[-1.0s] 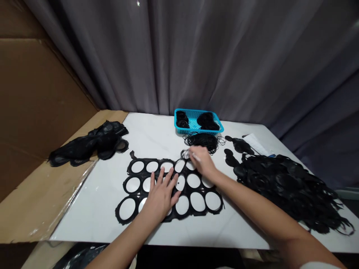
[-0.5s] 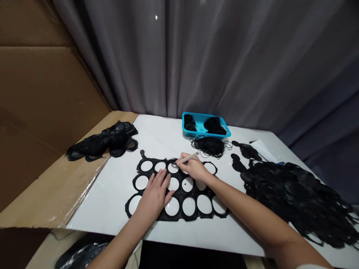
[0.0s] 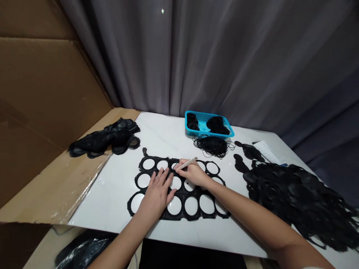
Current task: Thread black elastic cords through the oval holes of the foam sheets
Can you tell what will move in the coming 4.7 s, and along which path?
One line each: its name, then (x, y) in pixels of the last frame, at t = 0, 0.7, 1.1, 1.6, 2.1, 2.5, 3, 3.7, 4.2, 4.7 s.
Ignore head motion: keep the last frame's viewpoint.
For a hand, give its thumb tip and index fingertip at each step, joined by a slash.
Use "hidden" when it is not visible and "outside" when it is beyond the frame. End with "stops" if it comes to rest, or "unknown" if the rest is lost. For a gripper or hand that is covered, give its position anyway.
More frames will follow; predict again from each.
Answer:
white pen-shaped tool: (186, 164) (177, 161) (172, 160) (173, 162) (169, 179) (189, 133) (156, 160) (155, 166) (171, 132) (222, 134)
thin black elastic loop: hidden hidden (161, 165) (161, 166) (163, 167) (181, 131) hidden hidden hidden hidden
thin black elastic loop: hidden hidden hidden hidden hidden hidden (144, 166) (144, 167) (164, 132) (210, 141)
left hand: (173, 187)/(174, 175) (170, 187)/(171, 174) (161, 187)/(160, 174) (161, 187)/(160, 174) (161, 187)/(160, 174) (160, 187)/(160, 175) (149, 185)/(147, 174) (147, 185)/(146, 174) (145, 181)/(145, 173) (144, 181)/(142, 172)

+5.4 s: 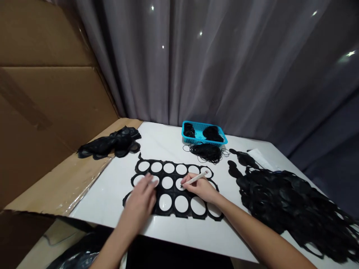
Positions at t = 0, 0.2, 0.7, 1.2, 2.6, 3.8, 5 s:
black foam sheet with oval holes: (174, 187) (174, 187) (174, 187) (174, 187) (174, 186) (176, 184) (182, 185)
white pen-shaped tool: (195, 179) (195, 179) (193, 182) (211, 153) (206, 170) (227, 160) (232, 161)
thin black elastic loop: hidden hidden (180, 181) (201, 155) hidden hidden hidden
left hand: (154, 191)/(158, 181) (177, 214)/(180, 195) (179, 213)/(182, 194) (176, 215)/(182, 199) (171, 231)/(181, 216) (226, 203)/(238, 179) (153, 156)/(152, 159)
right hand: (184, 184)/(187, 186) (183, 184)/(188, 187) (183, 187)/(186, 190) (204, 153)/(207, 158) (201, 169)/(200, 174) (217, 160)/(221, 161) (217, 160)/(223, 163)

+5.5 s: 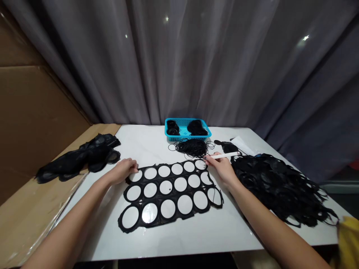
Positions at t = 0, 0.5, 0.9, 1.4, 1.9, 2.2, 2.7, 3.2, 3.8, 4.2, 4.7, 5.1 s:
white pen-shaped tool: (223, 155) (198, 168) (177, 179) (177, 181) (173, 207) (188, 153) (180, 200) (181, 207) (181, 208) (182, 207) (182, 207) (180, 221)
thin black elastic loop: hidden hidden (163, 187) (163, 188) (163, 188) (182, 158) hidden hidden hidden hidden hidden hidden
left hand: (138, 168)/(135, 170) (154, 196)/(158, 184) (159, 221)/(160, 199) (163, 217)/(164, 198) (161, 218)/(165, 199) (160, 218)/(164, 200) (162, 244)/(168, 224) (161, 242)/(167, 224) (159, 242)/(168, 224) stops

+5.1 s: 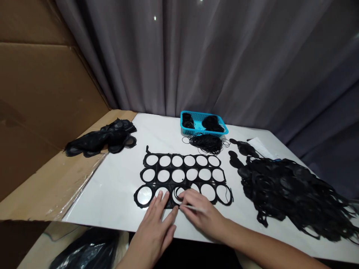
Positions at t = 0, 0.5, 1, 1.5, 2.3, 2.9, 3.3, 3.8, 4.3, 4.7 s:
white pen-shaped tool: (192, 208) (205, 148) (175, 191) (175, 195) (177, 160) (176, 167) (174, 174) (175, 169) (191, 137) (169, 151)
thin black elastic loop: (179, 194) (189, 158) hidden hidden hidden hidden hidden hidden hidden hidden
thin black elastic loop: hidden hidden (160, 196) (160, 196) (165, 172) (163, 176) (162, 179) (163, 164) (180, 145) (161, 150)
left hand: (167, 221)/(179, 207) (168, 223)/(177, 209) (156, 230)/(161, 212) (157, 230)/(161, 211) (158, 205)/(161, 191) (160, 204)/(162, 188) (160, 204)/(162, 188) (159, 204)/(162, 188) (160, 203)/(159, 188) (153, 184)/(150, 170)
right hand: (182, 208)/(181, 213) (191, 152)/(196, 156) (162, 200)/(169, 204) (163, 203)/(168, 209) (165, 168)/(169, 170) (166, 173)/(169, 176) (164, 182)/(167, 184) (169, 167)/(170, 172) (178, 142)/(183, 143) (163, 147)/(170, 146)

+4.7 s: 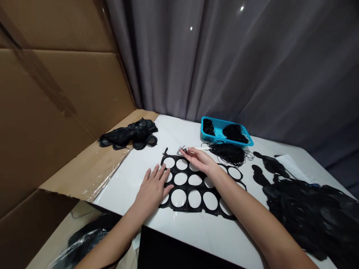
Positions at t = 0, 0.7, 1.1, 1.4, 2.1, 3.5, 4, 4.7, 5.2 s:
white pen-shaped tool: (190, 152) (179, 171) (179, 172) (176, 199) (181, 164) (208, 142) (266, 151) (280, 217) (277, 221)
thin black elastic loop: (182, 151) (166, 176) (166, 176) (165, 177) (166, 176) (192, 153) (242, 152) hidden hidden
left hand: (171, 182)/(170, 169) (166, 200)/(167, 185) (166, 199)/(167, 185) (164, 198)/(166, 186) (157, 220)/(162, 210) (157, 219)/(162, 208) (167, 207)/(170, 201) (236, 223)/(244, 212) (235, 222)/(244, 212)
right hand: (185, 148)/(191, 148) (168, 179)/(172, 181) (167, 180)/(171, 182) (167, 185)/(166, 190) (167, 171)/(173, 173) (197, 149)/(200, 151) (244, 152)/(245, 156) (256, 209)/(258, 216) (255, 211)/(256, 218)

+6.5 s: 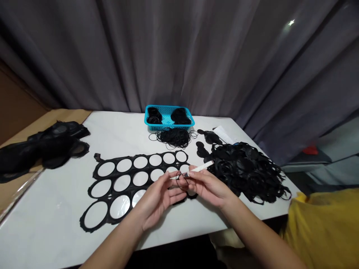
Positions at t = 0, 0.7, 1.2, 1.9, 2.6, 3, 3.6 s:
white pen-shaped tool: (200, 168) (201, 168) (215, 160) (201, 169) (208, 141) (202, 145) (193, 152)
thin black elastic loop: (183, 181) (177, 187) (191, 167) hidden hidden hidden hidden
thin black elastic loop: hidden hidden hidden (186, 169) (196, 150) hidden hidden
left hand: (171, 172)/(182, 172) (160, 172)/(178, 174) (166, 176)/(177, 176) (186, 197)/(187, 178) (186, 195)/(186, 176) (183, 184)/(183, 169) (182, 185)/(184, 170)
right hand: (189, 173)/(191, 174) (189, 176)/(193, 177) (198, 161)/(203, 162) (188, 173)/(191, 177) (196, 145)/(199, 147) (188, 149)/(192, 149) (183, 157)/(186, 158)

